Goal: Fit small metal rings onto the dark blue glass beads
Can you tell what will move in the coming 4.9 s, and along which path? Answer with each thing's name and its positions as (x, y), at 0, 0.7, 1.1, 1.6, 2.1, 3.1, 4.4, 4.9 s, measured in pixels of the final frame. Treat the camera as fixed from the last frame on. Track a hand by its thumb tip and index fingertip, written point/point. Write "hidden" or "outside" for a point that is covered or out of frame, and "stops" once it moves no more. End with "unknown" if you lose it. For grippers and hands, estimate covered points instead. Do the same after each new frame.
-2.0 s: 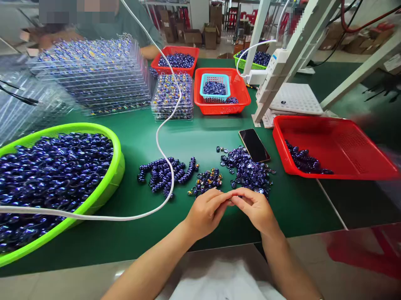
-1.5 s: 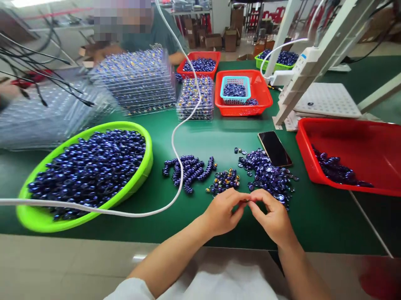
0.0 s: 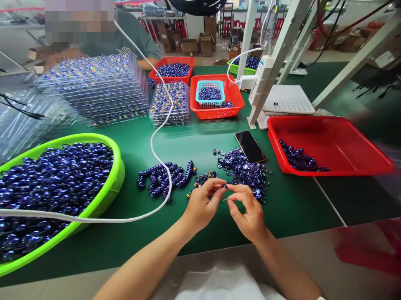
blue bead with gold fitting: (225, 188) (229, 196) (228, 197) (229, 199) (229, 200) (224, 199) (228, 200) (225, 202)
left hand: (225, 191)/(226, 185) (229, 199)/(234, 192) (229, 201)/(234, 192) (229, 204)/(235, 196) (228, 204)/(235, 196) (224, 195)/(226, 193) (228, 198)/(232, 197) (226, 197)/(229, 194)

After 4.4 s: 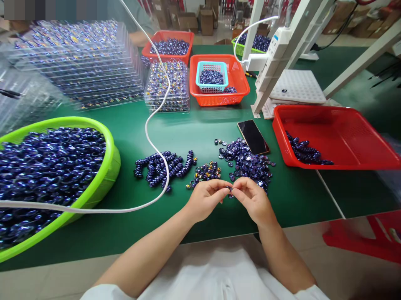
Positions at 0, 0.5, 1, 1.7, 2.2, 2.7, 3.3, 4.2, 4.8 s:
blue bead with gold fitting: (231, 192) (228, 194) (230, 193) (229, 192) (232, 194) (226, 188) (222, 184) (221, 185) (229, 187)
left hand: (231, 190)/(234, 189) (229, 189)/(232, 186) (229, 191)/(232, 187) (226, 190)/(232, 187) (229, 192)/(234, 190) (224, 186)/(226, 184) (221, 183)/(224, 180) (224, 184)/(225, 178) (225, 186)/(228, 181)
right hand: (235, 190)/(233, 190) (234, 197)/(229, 193) (237, 193)/(234, 191) (236, 191)/(232, 188) (236, 191)/(234, 192) (241, 182)/(236, 181) (236, 185)/(232, 186) (229, 186)/(228, 183) (232, 186)/(232, 182)

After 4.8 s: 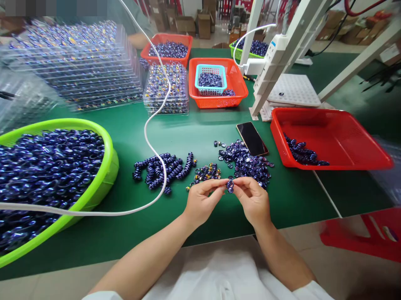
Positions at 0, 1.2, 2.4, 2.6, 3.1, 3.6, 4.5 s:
blue bead with gold fitting: (229, 188) (230, 191) (229, 187) (228, 191) (231, 191) (228, 194) (203, 209)
small blue ring cap: (230, 183) (231, 187) (229, 183) (229, 187) (232, 190) (229, 194) (203, 209)
left hand: (226, 187)/(229, 182) (224, 191)/(231, 186) (229, 192)/(227, 180) (227, 187)/(227, 187) (232, 196)/(228, 183) (237, 204)/(237, 192) (206, 214)/(202, 198)
right hand: (232, 187)/(233, 184) (236, 191)/(236, 189) (234, 186)/(230, 180) (233, 189)/(228, 182) (232, 194)/(225, 187) (231, 197)/(224, 193) (219, 216)/(206, 204)

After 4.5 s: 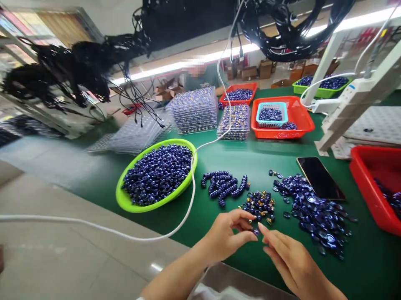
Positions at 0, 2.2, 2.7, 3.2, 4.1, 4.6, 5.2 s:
green basket heaped with blue beads: (157, 174) (156, 182) (165, 178) (247, 212) hidden hidden hidden
right hand: (272, 249)/(262, 227) (189, 172)/(191, 170) (218, 199)/(220, 195) outside unknown

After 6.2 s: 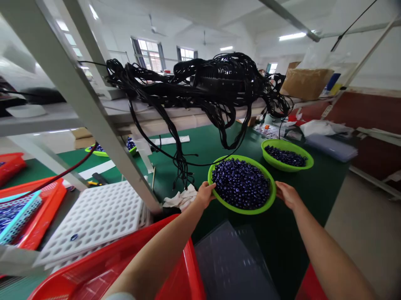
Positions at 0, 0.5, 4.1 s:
right hand: (274, 183)/(275, 183) (281, 171)/(282, 164) unknown

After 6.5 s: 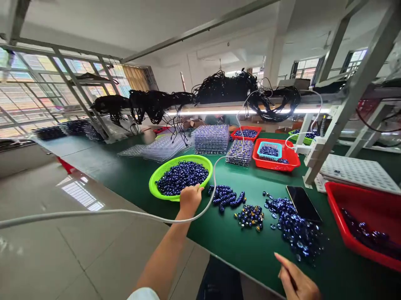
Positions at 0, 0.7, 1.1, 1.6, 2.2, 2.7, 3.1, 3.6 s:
pile of blue and gold beads: (250, 217) (250, 217) (250, 222) (249, 231) (254, 236) stops
small blue ring cap: hidden hidden hidden hidden hidden (263, 221) (280, 216) (273, 214)
left hand: (201, 188)/(200, 187) (225, 207)/(219, 190) (225, 196)/(219, 186) (231, 210)/(224, 194) (229, 211)/(224, 196) (247, 227)/(250, 208) (274, 217)/(275, 214) (268, 214)/(271, 214)

